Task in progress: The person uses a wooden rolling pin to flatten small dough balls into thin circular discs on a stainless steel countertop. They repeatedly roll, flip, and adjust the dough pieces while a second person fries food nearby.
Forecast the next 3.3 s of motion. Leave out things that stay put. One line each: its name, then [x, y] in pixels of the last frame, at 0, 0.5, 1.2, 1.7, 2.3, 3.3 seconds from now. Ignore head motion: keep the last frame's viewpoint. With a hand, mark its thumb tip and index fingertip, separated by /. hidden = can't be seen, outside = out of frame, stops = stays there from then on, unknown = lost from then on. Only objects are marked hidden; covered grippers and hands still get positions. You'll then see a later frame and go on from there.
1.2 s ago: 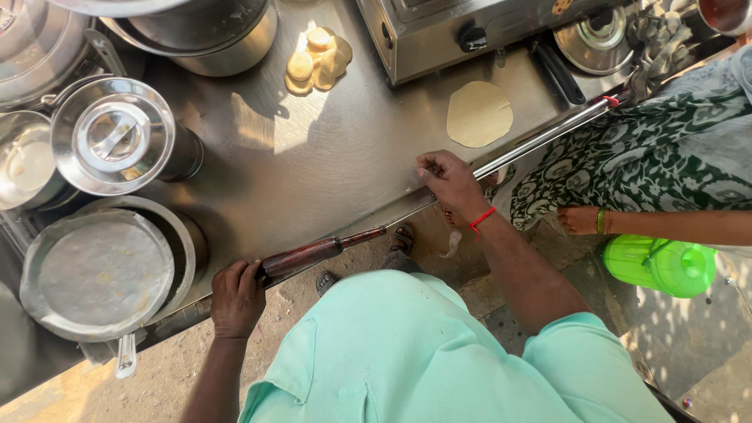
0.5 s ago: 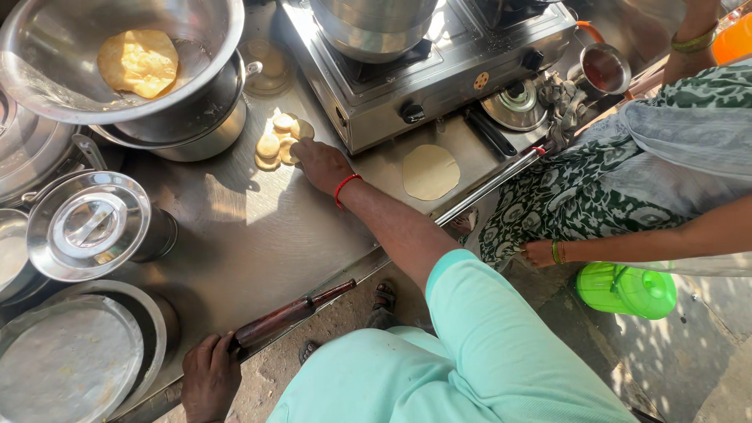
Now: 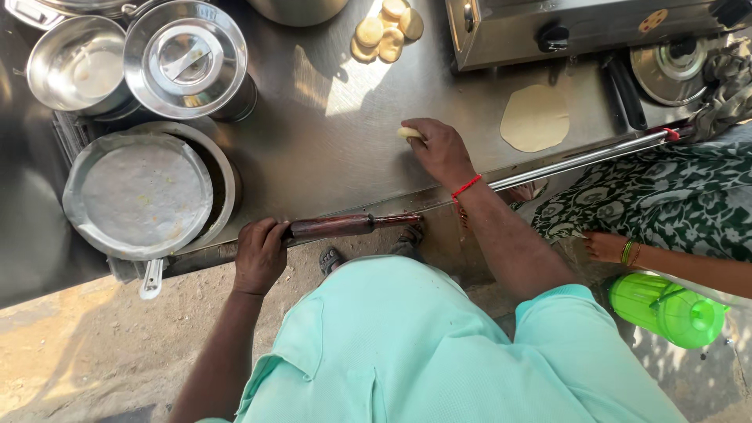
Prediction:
dark wooden rolling pin: [330, 227] [327, 246] [330, 247] [331, 248] [365, 166] [365, 161]
small dough ball: [410, 134] [377, 144] [368, 152] stops
left hand: [282, 238]/[285, 222] [280, 258]/[280, 242] [285, 257]/[282, 243] [285, 257]/[282, 243] [309, 179]/[315, 162] [348, 194]/[313, 146]
right hand: [413, 142]/[408, 127] [364, 192]/[375, 144] [391, 162]/[385, 148] [354, 216]/[359, 154] [420, 178]/[421, 157] [404, 198]/[422, 149]

